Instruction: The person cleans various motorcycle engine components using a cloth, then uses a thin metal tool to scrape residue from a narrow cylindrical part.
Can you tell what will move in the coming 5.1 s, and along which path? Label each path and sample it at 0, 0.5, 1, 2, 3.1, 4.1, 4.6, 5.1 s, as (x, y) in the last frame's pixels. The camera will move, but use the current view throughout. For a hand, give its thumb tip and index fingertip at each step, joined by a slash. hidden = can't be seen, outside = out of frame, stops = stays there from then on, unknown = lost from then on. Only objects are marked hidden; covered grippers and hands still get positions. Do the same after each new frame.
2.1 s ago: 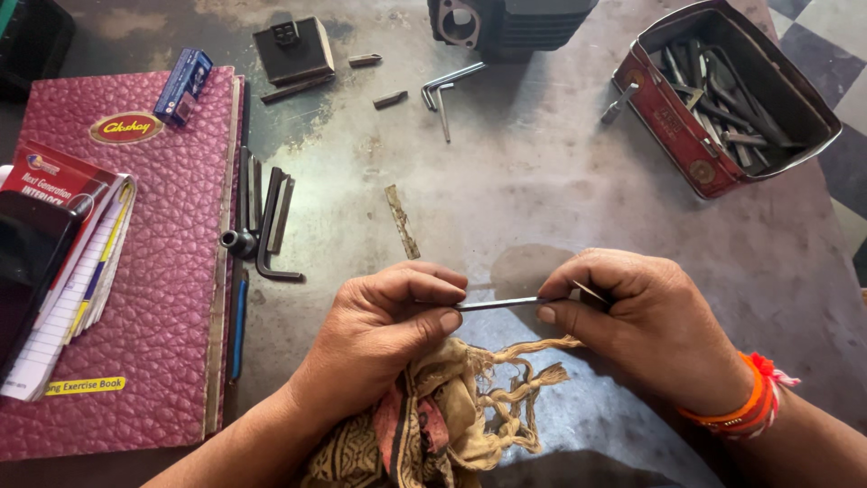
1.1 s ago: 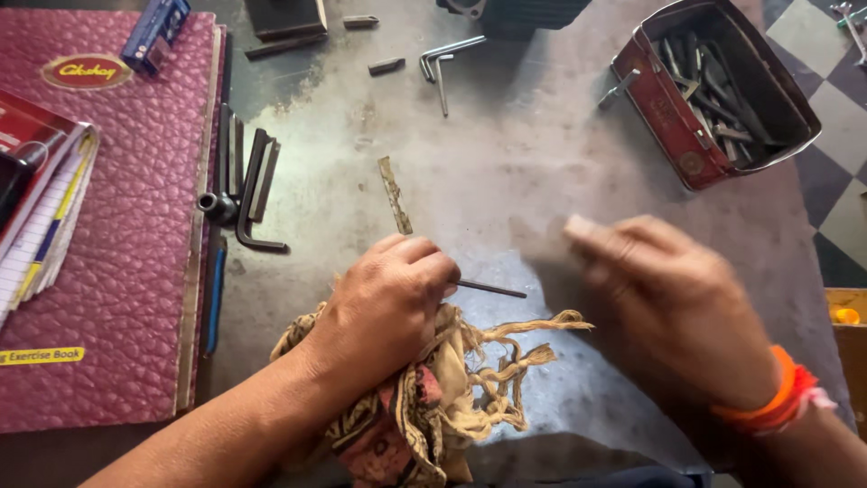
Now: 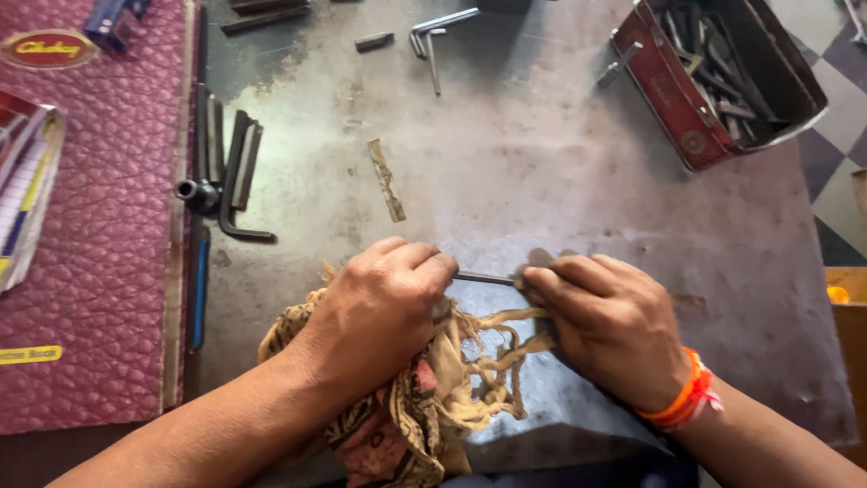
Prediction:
thin flat scraper blade: (610, 291) (613, 280) (585, 276) (579, 284) (579, 286) (579, 281) (605, 294) (631, 290)
left hand: (434, 292)/(446, 271) (433, 299)/(446, 273) (444, 300)/(451, 276) (436, 296)/(445, 283) (434, 296)/(443, 282) (445, 301)/(447, 283) (452, 300)/(451, 284) (441, 296)/(442, 284)
right hand: (533, 293)/(523, 271) (542, 286)/(530, 266) (522, 296)/(503, 272) (495, 291)/(485, 266) (490, 288)/(483, 266) (507, 296)/(501, 273) (503, 293)/(499, 275) (526, 288)/(525, 270)

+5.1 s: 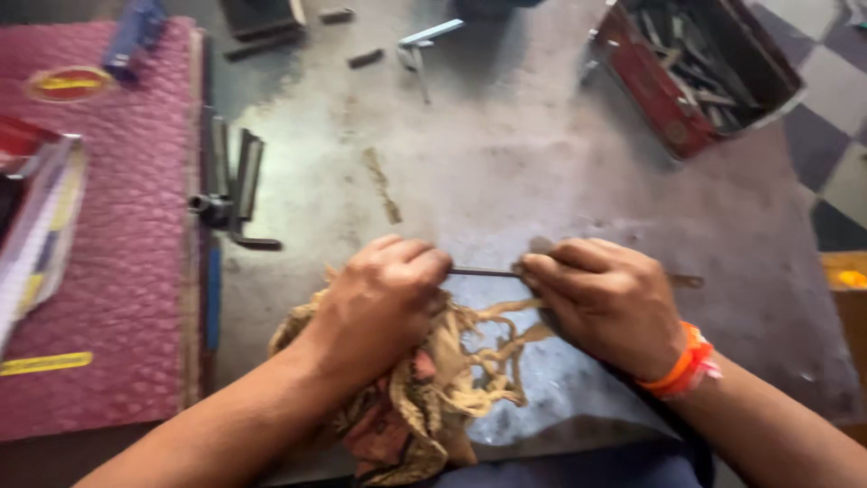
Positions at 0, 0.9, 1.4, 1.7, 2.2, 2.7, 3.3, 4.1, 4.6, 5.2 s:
dark thin metal rod: (484, 272) (485, 260) (491, 264) (492, 264) (494, 262) (494, 265) (496, 268) (461, 306) (452, 308) (490, 278)
thin flat scraper blade: (610, 275) (558, 275) (554, 285) (548, 280) (551, 275) (555, 281) (554, 287) (531, 310) (515, 326) (548, 309)
left hand: (435, 295)/(435, 282) (436, 270)/(438, 257) (445, 277)/(442, 264) (449, 278)/(448, 267) (454, 278)/(448, 270) (455, 279)/(445, 273) (456, 280)/(448, 274) (452, 274)/(459, 259) (465, 292)/(467, 281) (453, 278)/(454, 266)
right hand: (513, 281)/(510, 264) (543, 275)/(549, 230) (539, 273)/(532, 255) (538, 272)/(531, 251) (543, 270)/(533, 250) (540, 272)/(534, 259) (538, 275)/(534, 261) (504, 344)/(476, 321) (486, 306)/(485, 286) (518, 297)/(522, 279)

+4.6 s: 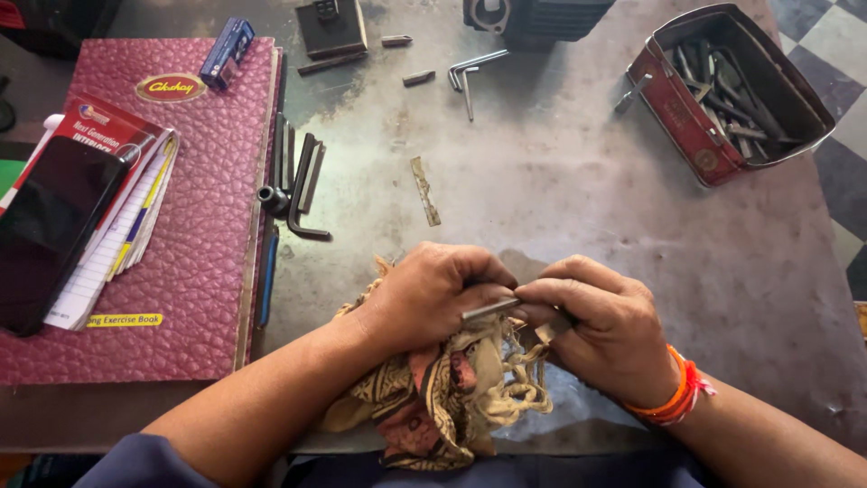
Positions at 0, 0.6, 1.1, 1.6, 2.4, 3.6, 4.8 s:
dark thin metal rod: (490, 309) (529, 282) (529, 278) (528, 281) (527, 283) hidden hidden
thick silver hex rod: (310, 178) (310, 178) (310, 178) (310, 178) (310, 178) (310, 178) (337, 174)
thin flat scraper blade: (551, 329) (584, 317) (589, 313) (588, 315) (589, 315) hidden hidden
left hand: (503, 295)/(506, 286) (494, 279)/(495, 268) (494, 277)/(488, 274) (494, 283)/(487, 276) (493, 288)/(487, 278) (460, 274)/(464, 265) (323, 200)/(321, 201)
right hand: (524, 309)/(525, 289) (556, 304)/(560, 286) (558, 299)/(564, 282) (557, 299)/(564, 282) (556, 301)/(564, 281) (717, 126)/(736, 117) (569, 257)/(567, 225)

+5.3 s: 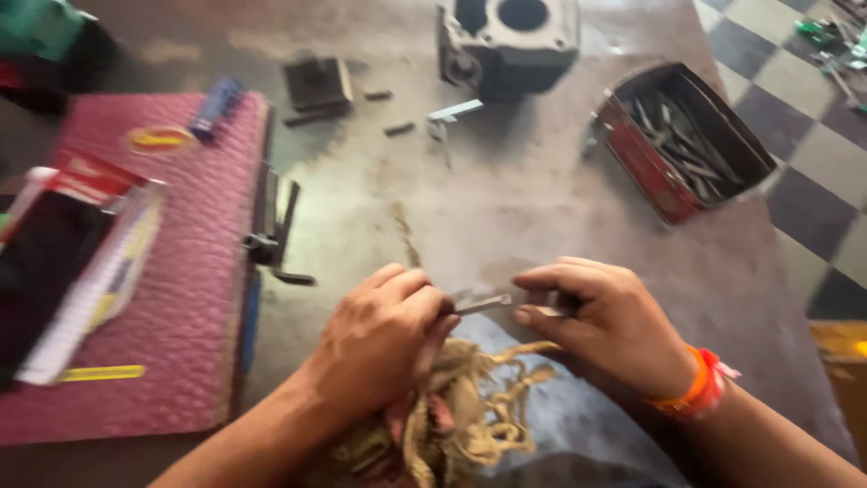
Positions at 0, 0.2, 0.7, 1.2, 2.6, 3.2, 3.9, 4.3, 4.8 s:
thick silver hex rod: (474, 306) (471, 305) (475, 320) (497, 304) (492, 304) stops
thin flat scraper blade: hidden (551, 313) (537, 321) (582, 290) (577, 298) (573, 304) stops
left hand: (451, 323)/(441, 314) (455, 324)/(442, 317) (462, 335)/(448, 328) (459, 334)/(458, 308) stops
right hand: (524, 320)/(521, 290) (520, 324)/(516, 307) (523, 325)/(509, 299) (545, 293)/(536, 288) (539, 299)/(530, 297) (536, 302)/(532, 300) stops

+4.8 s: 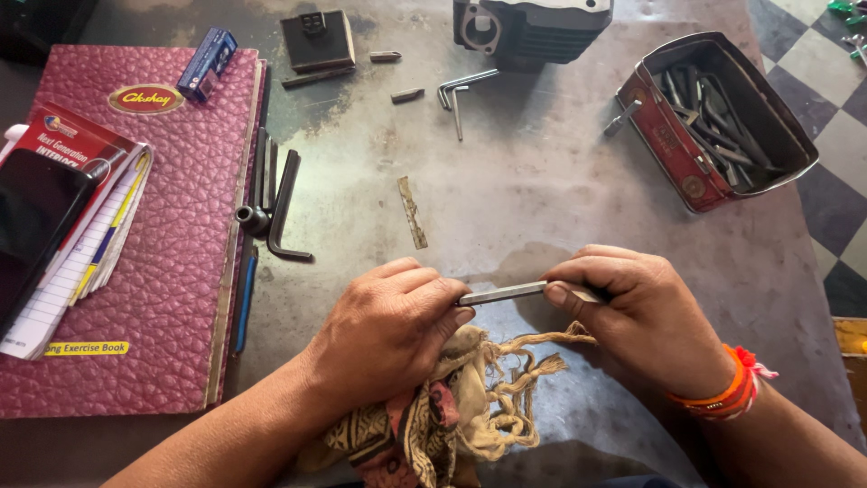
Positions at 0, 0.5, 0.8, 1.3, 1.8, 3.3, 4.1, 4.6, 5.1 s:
thick silver hex rod: (503, 293) (503, 292) (503, 292) (503, 293) (501, 294) (484, 309) (475, 312) stops
thin flat scraper blade: (585, 296) (584, 294) (584, 295) (584, 295) (581, 299) hidden (606, 312) (599, 307) (591, 309)
left hand: (469, 315)/(464, 299) (469, 315)/(465, 296) (471, 314)/(463, 294) (470, 315)/(462, 299) (468, 318)/(460, 303) (459, 317)/(454, 313) (457, 322)/(446, 325) (459, 322)/(446, 325) (452, 327)/(444, 326)
right hand: (550, 294)/(544, 289) (549, 293)/(543, 287) (549, 295)/(543, 290) (547, 295)/(543, 292) (547, 296)/(542, 293) (548, 306)/(550, 245) (540, 336)/(508, 304) (538, 340)/(502, 305) (516, 351)/(483, 303)

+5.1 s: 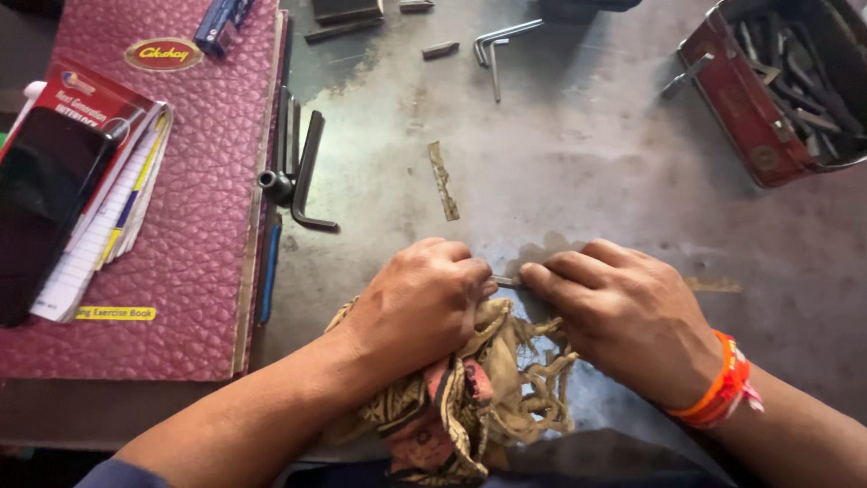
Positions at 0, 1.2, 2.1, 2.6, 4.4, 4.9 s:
thick silver hex rod: (504, 281) (502, 283) (522, 279) (524, 279) hidden hidden
thin flat scraper blade: (639, 281) (644, 285) (585, 289) (586, 289) hidden (670, 258)
left hand: (483, 292)/(474, 291) (482, 291)/(471, 289) (487, 292)/(476, 290) (495, 291)/(477, 292) (326, 177)/(305, 186) (325, 196)/(321, 204)
right hand: (550, 320)/(519, 269) (547, 320)/(515, 273) (574, 298)/(564, 278) (581, 299)/(567, 279) unknown

